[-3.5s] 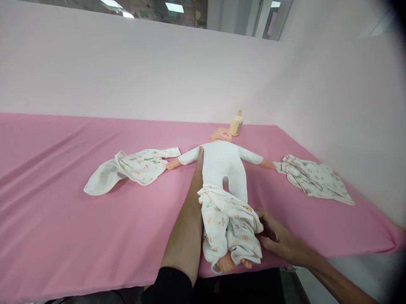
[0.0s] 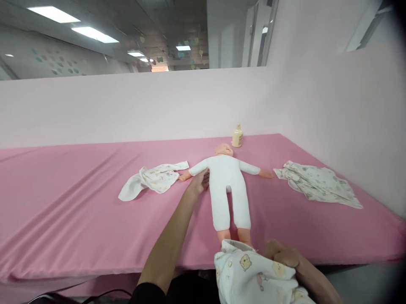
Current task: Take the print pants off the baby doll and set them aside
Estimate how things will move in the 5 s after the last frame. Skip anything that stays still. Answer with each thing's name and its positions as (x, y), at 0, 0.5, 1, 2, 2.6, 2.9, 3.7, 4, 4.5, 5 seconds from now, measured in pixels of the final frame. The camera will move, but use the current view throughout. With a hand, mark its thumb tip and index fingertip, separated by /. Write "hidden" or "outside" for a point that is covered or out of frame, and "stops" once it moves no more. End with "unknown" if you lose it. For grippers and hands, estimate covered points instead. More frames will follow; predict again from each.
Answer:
white printed baby pants: hidden (239, 278) (196, 253) (197, 199) (165, 203) (186, 196) (154, 261) (170, 227) (132, 167) (134, 223)

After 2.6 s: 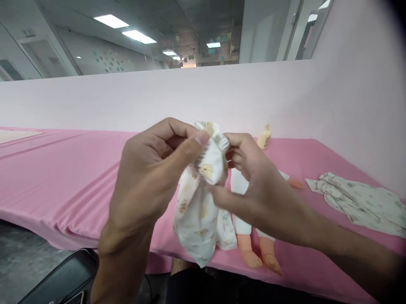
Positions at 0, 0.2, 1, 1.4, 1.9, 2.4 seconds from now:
white printed baby pants: (203, 194) (219, 190) (177, 248) (192, 218) (161, 154) (157, 206)
left hand: (207, 135)/(202, 142) (221, 193)/(201, 150) (181, 271)/(175, 234) (193, 218)/(183, 198) (161, 157)/(155, 151) (154, 195)/(146, 188)
right hand: (215, 183)/(212, 146) (232, 148)/(227, 135) (193, 264)/(184, 243) (190, 192)/(196, 197) (221, 177)/(219, 185) (225, 175)/(223, 182)

